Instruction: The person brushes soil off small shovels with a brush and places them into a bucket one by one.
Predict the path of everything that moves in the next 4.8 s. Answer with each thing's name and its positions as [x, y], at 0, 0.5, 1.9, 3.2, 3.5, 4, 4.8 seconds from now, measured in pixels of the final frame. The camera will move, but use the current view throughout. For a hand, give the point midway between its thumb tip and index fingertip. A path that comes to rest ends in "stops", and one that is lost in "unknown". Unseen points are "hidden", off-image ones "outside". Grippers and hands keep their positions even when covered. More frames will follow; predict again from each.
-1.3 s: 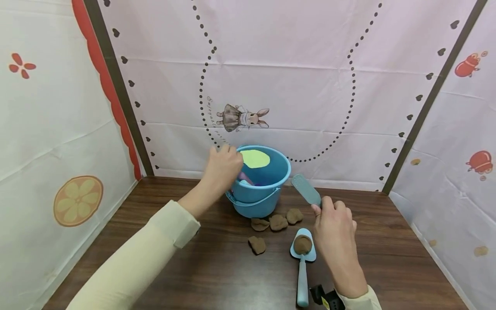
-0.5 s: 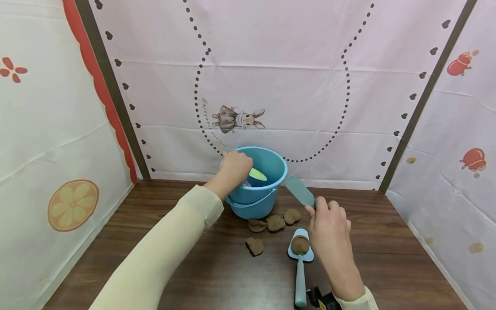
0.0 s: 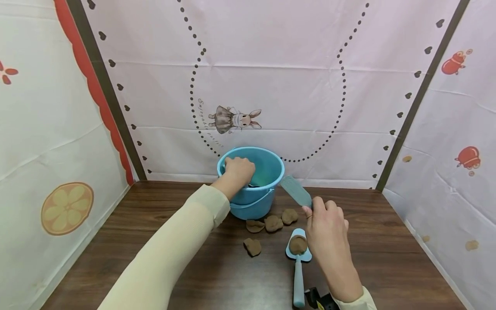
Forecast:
light blue toy shovel: [298, 263] [298, 263] [298, 263] [300, 264] [306, 256] [306, 258] [289, 231]
brown soil clump: [298, 245] [298, 245] [298, 245] [298, 245] [299, 245] [301, 245] [299, 226]
left hand: [240, 175] [240, 175] [245, 217] [288, 274] [292, 275] [287, 273] [265, 237]

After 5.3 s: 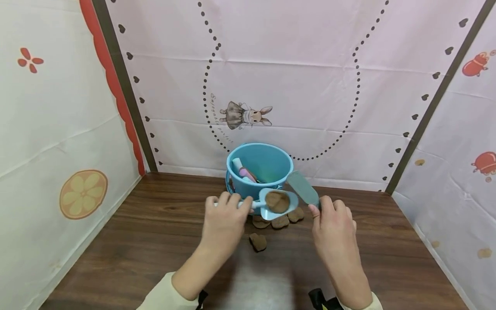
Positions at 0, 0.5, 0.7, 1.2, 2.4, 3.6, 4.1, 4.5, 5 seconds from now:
grey-blue brush: [305, 190] [284, 197] [282, 198] [268, 206] [261, 210] [270, 207] [287, 202] [276, 204] [299, 198]
light blue toy shovel: [260, 204] [251, 203] [252, 203] [286, 194] [283, 199] [252, 212] [260, 213] stops
brown soil clump: [277, 201] [263, 197] [264, 197] [276, 196] [273, 202] [280, 194] [295, 194] [335, 186] [335, 186]
left hand: [242, 203] [234, 205] [236, 206] [242, 207] [238, 214] stops
right hand: [303, 206] [284, 212] [281, 213] [269, 221] [264, 223] [272, 218] [288, 213] [277, 218] [296, 213]

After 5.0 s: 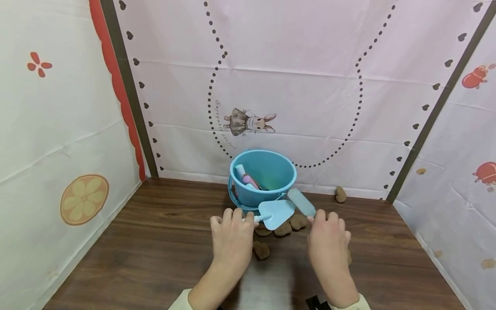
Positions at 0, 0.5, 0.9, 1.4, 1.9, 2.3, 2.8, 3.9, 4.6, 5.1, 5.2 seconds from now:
grey-blue brush: [304, 205] [274, 216] [302, 204] [303, 205] [282, 212] [276, 214] [314, 201] [300, 201] [275, 213] [285, 205] [269, 214]
light blue toy shovel: [266, 216] [259, 219] [264, 216] [267, 219] [265, 218] [261, 219] [264, 215] [265, 220] [269, 227] [269, 224] [266, 228]
left hand: [245, 220] [245, 223] [244, 222] [246, 223] [246, 222] [246, 221] [245, 221] [257, 222] [262, 225] stops
right hand: [301, 220] [277, 229] [299, 219] [299, 220] [283, 225] [280, 227] [311, 218] [300, 217] [278, 227] [286, 219] [277, 225]

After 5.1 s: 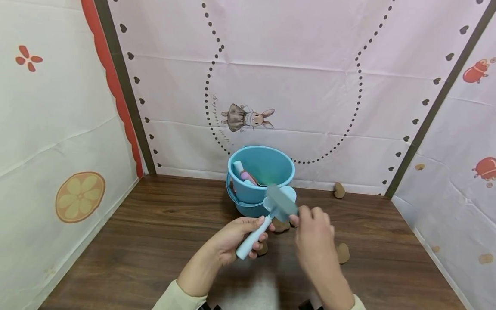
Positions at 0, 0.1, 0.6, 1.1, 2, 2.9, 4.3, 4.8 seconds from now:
grey-blue brush: [284, 202] [268, 212] [305, 195] [305, 195] [295, 201] [313, 197] [310, 197] [308, 197]
light blue toy shovel: [267, 221] [264, 225] [268, 220] [270, 220] [269, 222] [272, 223] [258, 170] [263, 173]
left hand: [258, 222] [259, 221] [258, 221] [259, 223] [260, 225] [261, 228] [238, 179] [243, 171]
right hand: [284, 216] [275, 222] [301, 211] [302, 210] [294, 214] [310, 210] [308, 211] [306, 211]

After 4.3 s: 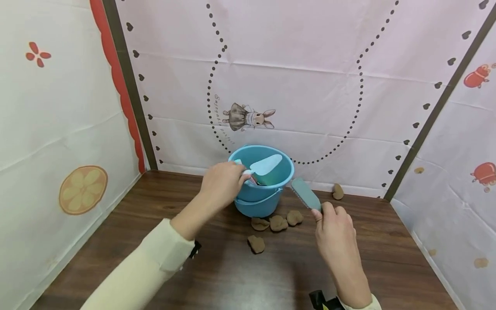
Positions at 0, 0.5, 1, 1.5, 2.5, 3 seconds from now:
light blue toy shovel: [257, 169] [262, 172] [262, 179] [260, 177] [254, 172] [254, 172]
left hand: [238, 177] [243, 169] [250, 168] [250, 169] [246, 187] [235, 199]

